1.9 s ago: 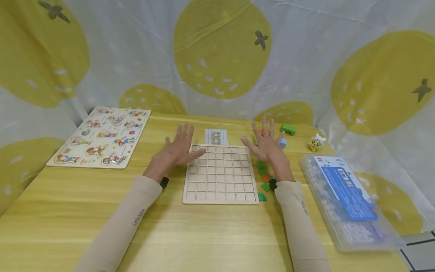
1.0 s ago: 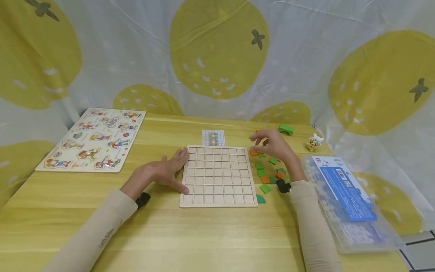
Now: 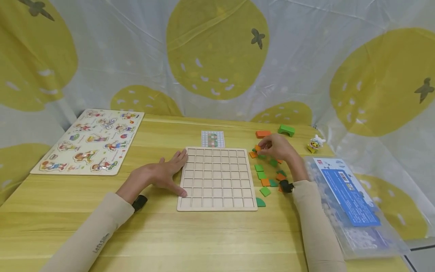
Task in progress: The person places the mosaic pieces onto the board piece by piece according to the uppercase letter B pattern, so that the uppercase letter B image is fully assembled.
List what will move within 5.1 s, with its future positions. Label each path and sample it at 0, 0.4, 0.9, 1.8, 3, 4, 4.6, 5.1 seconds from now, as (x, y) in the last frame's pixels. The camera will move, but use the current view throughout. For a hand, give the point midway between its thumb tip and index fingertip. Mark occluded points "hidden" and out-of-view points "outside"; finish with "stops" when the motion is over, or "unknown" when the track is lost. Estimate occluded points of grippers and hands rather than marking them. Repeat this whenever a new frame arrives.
orange square tile: (258, 148) (211, 155) (208, 159) stops
light green square tile: (262, 156) (262, 156) (262, 156) (262, 156) (261, 156) (217, 158) stops
right hand: (253, 151) (209, 158) (205, 160) (234, 151) (259, 158) (214, 156) (213, 158) (241, 143)

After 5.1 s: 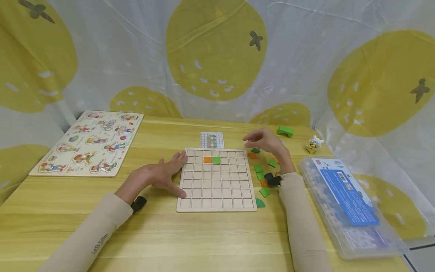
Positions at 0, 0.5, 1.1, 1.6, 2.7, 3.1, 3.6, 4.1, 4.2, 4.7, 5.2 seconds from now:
dark green quarter-circle tile: (256, 150) (254, 150) (251, 150) (251, 152) (226, 160) stops
right hand: (240, 144) (252, 149) (248, 151) (248, 153) (220, 157) (221, 161) (225, 163) (225, 162) (224, 162) (228, 157) (266, 159)

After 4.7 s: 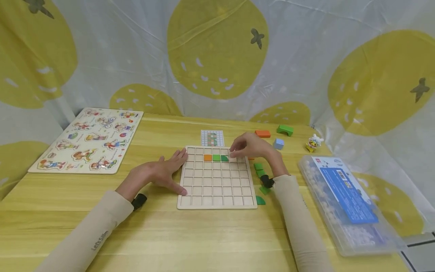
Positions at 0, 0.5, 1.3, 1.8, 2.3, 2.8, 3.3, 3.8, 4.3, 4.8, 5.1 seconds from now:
orange square tile: hidden (281, 175) (279, 171) (231, 167) (225, 166) stops
dark green quarter-circle tile: (260, 201) (260, 201) (260, 201) (260, 201) (260, 201) (260, 201) (260, 201) (259, 200) (257, 190) (228, 170) (228, 173)
right hand: (228, 156) (266, 157) (273, 171) (227, 162) (222, 162) (230, 158) (254, 181) (256, 201) (254, 193) (225, 173) (226, 173)

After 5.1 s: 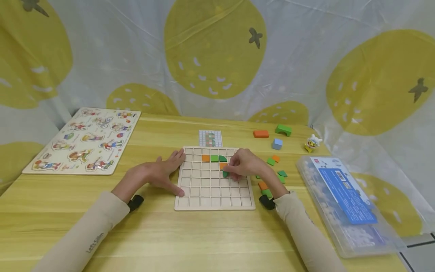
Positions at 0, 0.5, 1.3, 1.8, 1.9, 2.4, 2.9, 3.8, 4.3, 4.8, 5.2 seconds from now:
light green square tile: (256, 167) (256, 167) (256, 167) (256, 167) (256, 167) (256, 167) (256, 167) (216, 174) stops
right hand: (224, 174) (227, 174) (222, 167) (240, 160) (248, 160) (256, 165) (256, 168) (213, 170) (213, 170) (214, 168) (239, 159)

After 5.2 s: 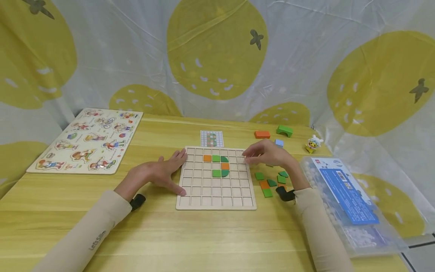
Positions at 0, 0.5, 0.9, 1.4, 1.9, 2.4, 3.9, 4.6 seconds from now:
orange square tile: (250, 157) (250, 157) (250, 157) (250, 157) (250, 157) (252, 159) (207, 173) (207, 174)
right hand: (240, 159) (261, 156) (268, 161) (250, 157) (247, 158) (250, 159) (205, 170) (264, 161)

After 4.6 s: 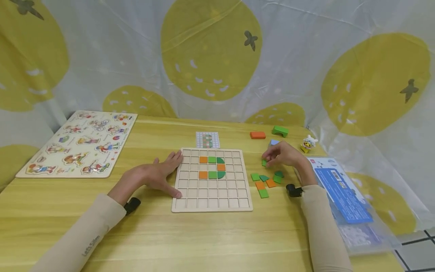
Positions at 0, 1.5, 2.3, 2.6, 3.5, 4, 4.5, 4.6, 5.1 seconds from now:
light green square tile: (264, 162) (204, 162) (205, 167) stops
right hand: (260, 162) (203, 160) (200, 165) (200, 164) (202, 163) (248, 160) (251, 175) stops

